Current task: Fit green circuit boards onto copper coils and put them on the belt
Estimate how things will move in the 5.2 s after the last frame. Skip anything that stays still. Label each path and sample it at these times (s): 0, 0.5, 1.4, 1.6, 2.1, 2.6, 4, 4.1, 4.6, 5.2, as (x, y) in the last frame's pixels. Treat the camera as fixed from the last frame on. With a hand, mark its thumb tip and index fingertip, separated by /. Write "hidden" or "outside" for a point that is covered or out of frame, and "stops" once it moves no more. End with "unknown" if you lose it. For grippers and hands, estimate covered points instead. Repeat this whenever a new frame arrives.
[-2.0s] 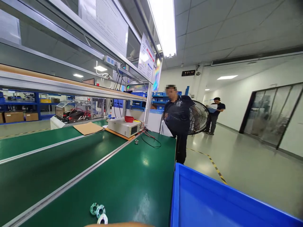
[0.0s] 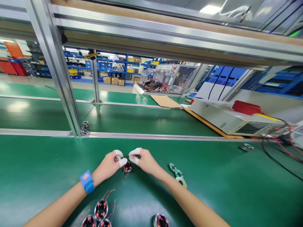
green ring circuit board: (172, 167) (172, 167) (172, 167) (172, 167) (165, 161) (126, 156) (126, 163) stops
left hand: (125, 160)/(124, 159) (129, 168)/(126, 168) (129, 167)/(127, 164) (130, 176)/(131, 163) (129, 166)/(125, 157) (123, 153)/(122, 159) (128, 167)/(122, 165) stops
right hand: (132, 158)/(129, 160) (126, 164)/(126, 166) (130, 162)/(128, 165) (153, 154)/(149, 155) (166, 160)/(163, 159) (124, 164)/(124, 152) (129, 167)/(125, 159) (128, 167)/(124, 158) (127, 167)/(126, 166) (129, 167)/(125, 165)

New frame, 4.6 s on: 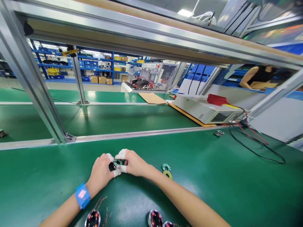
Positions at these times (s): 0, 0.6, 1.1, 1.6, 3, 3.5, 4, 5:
right hand: (119, 169)/(118, 168) (120, 168)/(117, 167) (119, 170)/(115, 162) (120, 170)/(115, 161) (119, 172)/(113, 162) (114, 172)/(113, 162) (124, 160)/(119, 154) (124, 161)/(121, 163)

